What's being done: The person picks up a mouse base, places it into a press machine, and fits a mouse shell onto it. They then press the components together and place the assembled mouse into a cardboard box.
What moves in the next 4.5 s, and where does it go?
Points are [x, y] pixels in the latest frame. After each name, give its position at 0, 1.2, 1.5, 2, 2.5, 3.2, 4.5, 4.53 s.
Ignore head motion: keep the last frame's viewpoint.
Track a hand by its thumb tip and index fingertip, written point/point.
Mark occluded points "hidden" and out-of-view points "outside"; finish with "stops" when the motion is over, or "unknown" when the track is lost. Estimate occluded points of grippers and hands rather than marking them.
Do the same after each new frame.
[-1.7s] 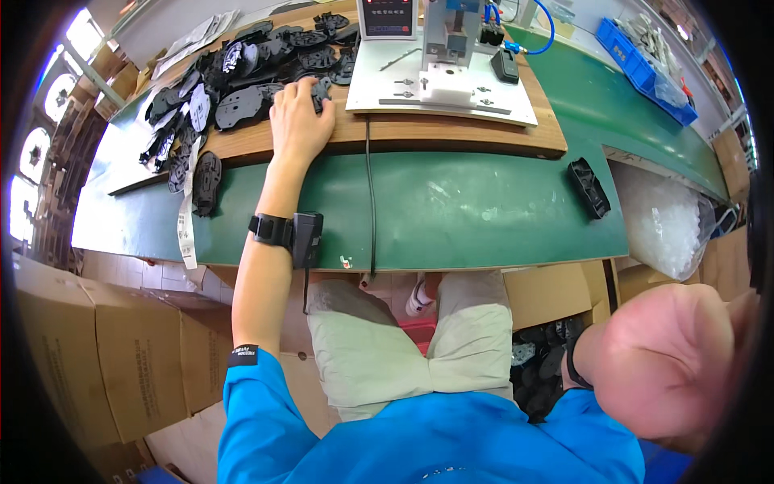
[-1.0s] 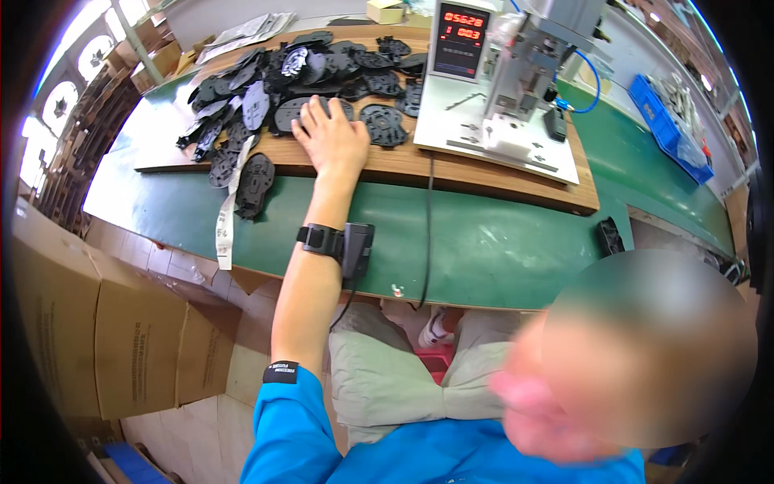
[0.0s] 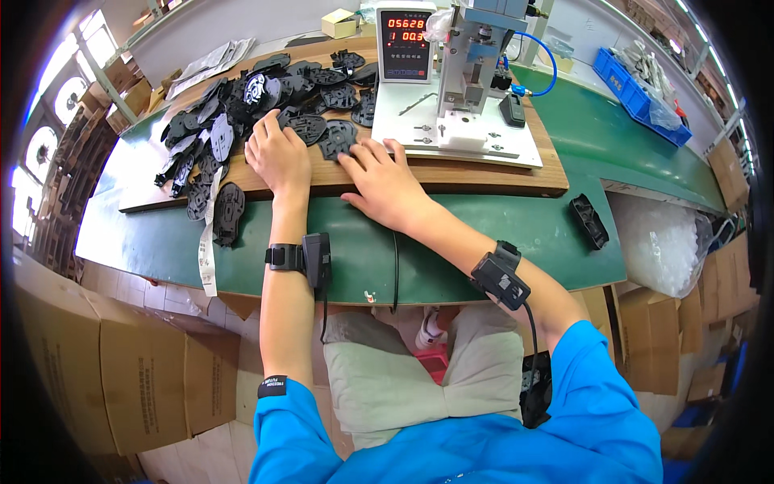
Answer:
black plastic mouse base: [339, 139] [461, 137] [466, 135] [460, 136] [466, 139] hidden [467, 140] [466, 140]
black plastic mouse base: [300, 128] [340, 127] [344, 138] [354, 136] [365, 134] stops
metal hex key: [417, 103] [417, 103] [417, 103] [417, 103] [399, 115] [373, 103] [381, 100] [380, 97]
left hand: [280, 128]/[273, 110] [323, 126]/[314, 102] [319, 129]/[310, 105] [388, 133]/[397, 113] [373, 124]/[368, 119] [367, 104]/[353, 82] [351, 97]/[348, 88] [348, 97]/[344, 89]
right hand: [350, 185]/[343, 158] [475, 166]/[462, 147] [474, 163]/[462, 143] [466, 163]/[457, 146] [469, 167]/[460, 148] unknown

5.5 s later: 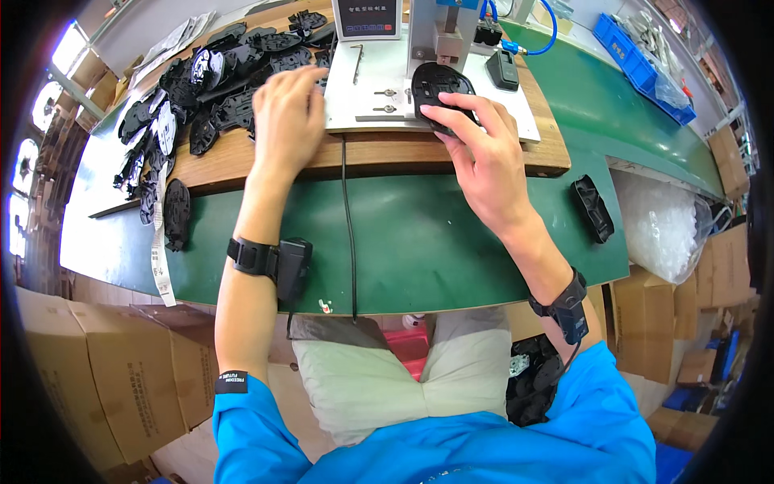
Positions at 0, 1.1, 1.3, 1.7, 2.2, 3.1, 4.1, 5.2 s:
black plastic mouse base: hidden [272, 83] [279, 78] [290, 81] [303, 62] [336, 68] [351, 84] [351, 88]
left hand: [316, 89]/[321, 70] [258, 75]/[250, 70] [274, 80]/[259, 67] [265, 83]/[273, 64] [296, 76]/[290, 59] [321, 97]/[322, 43] [342, 105]/[348, 65] [334, 108]/[346, 74]
right hand: [442, 134]/[430, 111] [444, 134]/[428, 111] [445, 135]/[430, 111] [442, 138]/[429, 115] [445, 135]/[431, 114] [438, 140]/[418, 114] [452, 138]/[423, 116] [458, 141]/[423, 112]

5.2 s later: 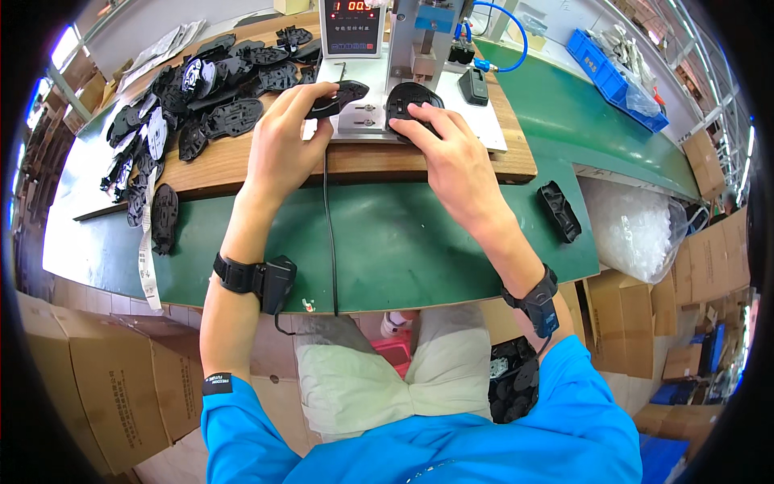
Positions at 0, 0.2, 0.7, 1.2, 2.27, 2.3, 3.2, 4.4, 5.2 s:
black plastic mouse base: [415, 110] [417, 110] [415, 109] [414, 111] [414, 113] [415, 113] [401, 109] [370, 151] [384, 130]
black plastic mouse base: [335, 99] [334, 100] [301, 103] [293, 111] [278, 109] [278, 109] hidden hidden [284, 108]
left hand: [318, 118]/[331, 86] [320, 117]/[331, 86] [304, 116]/[296, 104] [301, 121]/[291, 106] [318, 121]/[315, 106] [318, 120]/[315, 105] [323, 95]/[325, 83] [317, 98]/[323, 85] [289, 123]/[283, 112]
right hand: [432, 149]/[400, 123] [434, 149]/[401, 121] [434, 151]/[399, 121] [435, 153]/[400, 124] [432, 149]/[399, 123] [432, 148]/[398, 123] [409, 147]/[404, 131] [386, 189]/[398, 180] [411, 172]/[411, 164]

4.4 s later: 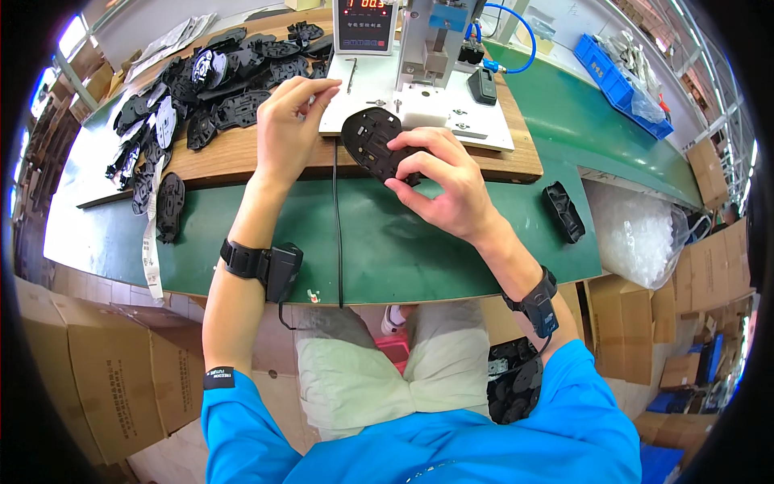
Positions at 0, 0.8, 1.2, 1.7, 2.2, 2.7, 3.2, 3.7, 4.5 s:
black plastic mouse base: [381, 145] [396, 124] [408, 127] [427, 151] [438, 152] [473, 220] [451, 234] stops
black plastic mouse base: hidden [294, 101] [295, 108] [291, 90] [340, 94] [411, 112] [418, 120] [432, 110] [434, 107]
black plastic mouse base: [241, 109] [241, 109] [241, 109] [241, 109] [241, 109] [241, 109] [241, 109] [252, 97] [277, 85]
left hand: [329, 92]/[335, 79] [299, 117]/[293, 105] [302, 127]/[298, 100] [291, 102]/[287, 85] [337, 104]/[342, 78] [389, 148]/[428, 114] [398, 156]/[419, 97] [250, 118]/[236, 106] [293, 94]/[282, 91]
right hand: [394, 184]/[407, 174] [420, 168]/[420, 159] [425, 169]/[428, 135] [433, 154]/[442, 124] [433, 150]/[453, 134] [472, 253]/[472, 235] [424, 158]/[418, 117] [447, 140]/[428, 114] [456, 136]/[434, 120]

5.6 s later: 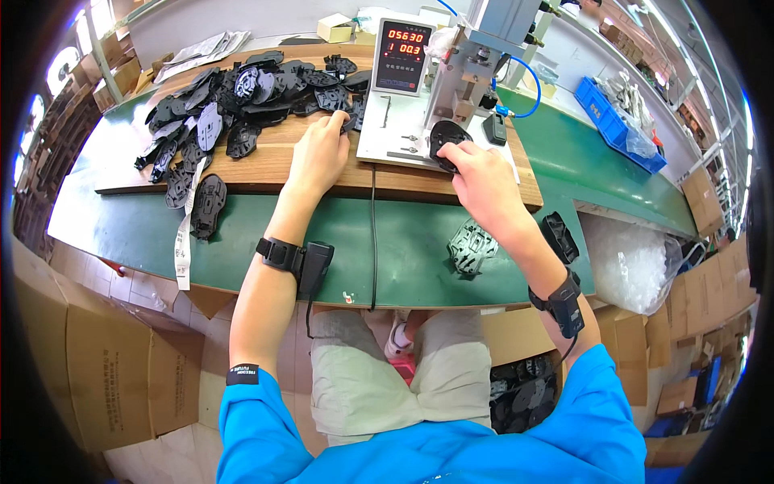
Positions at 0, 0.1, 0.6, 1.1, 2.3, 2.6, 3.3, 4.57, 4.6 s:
black plastic mouse base: [450, 145] [448, 147] [449, 146] [449, 149] [450, 145] [449, 147] [477, 182] [468, 240] [468, 240]
black plastic mouse base: [343, 121] [343, 124] [345, 122] [344, 121] [349, 119] [354, 119] [426, 140] [454, 147] [452, 146]
left hand: [340, 136]/[344, 121] [341, 137]/[344, 122] [345, 130]/[346, 115] [346, 131]/[344, 117] [348, 134]/[348, 119] [352, 130]/[355, 109] [401, 166]/[420, 146] [450, 177]/[468, 136] [454, 179]/[469, 137]
right hand: [460, 174]/[447, 158] [460, 173]/[446, 159] [464, 174]/[446, 157] [462, 174]/[447, 159] [461, 176]/[445, 158] [461, 176]/[445, 157] [484, 216]/[475, 191] [461, 186]/[460, 146] [460, 183]/[457, 146]

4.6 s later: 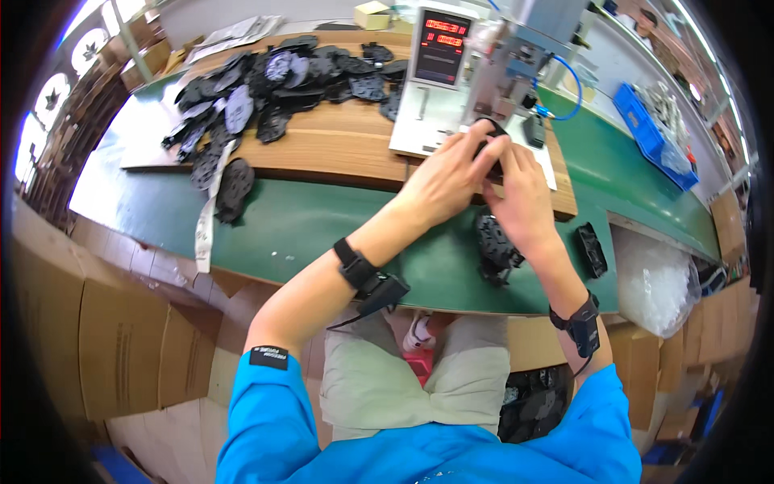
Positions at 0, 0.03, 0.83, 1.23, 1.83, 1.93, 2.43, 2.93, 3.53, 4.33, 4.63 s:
black plastic mouse base: [489, 145] [488, 145] [478, 143] [472, 132] [469, 133] [467, 134] [472, 134] [477, 141] [473, 142] [479, 216] [481, 218]
black plastic mouse base: [233, 190] [233, 190] [269, 192] [323, 214] [332, 210] [330, 213] [321, 209] [312, 202] [309, 202] [498, 141] [496, 141]
left hand: [482, 176]/[503, 135] [487, 178]/[505, 136] [271, 225]/[268, 197] [303, 215]/[306, 200] [314, 235]/[312, 208] [317, 240]/[311, 214] [314, 230]/[303, 219] [302, 222]/[292, 215] [283, 227]/[296, 196] [458, 162]/[482, 140] [461, 170]/[482, 144]
right hand: [492, 186]/[495, 144] [492, 182]/[491, 143] [488, 164]/[480, 153] [485, 155]/[476, 143] [485, 154]/[474, 141] [481, 160]/[473, 146] [489, 159]/[477, 144] [486, 173]/[479, 157] [483, 169]/[474, 151] [490, 254]/[492, 220] [493, 250]/[494, 220]

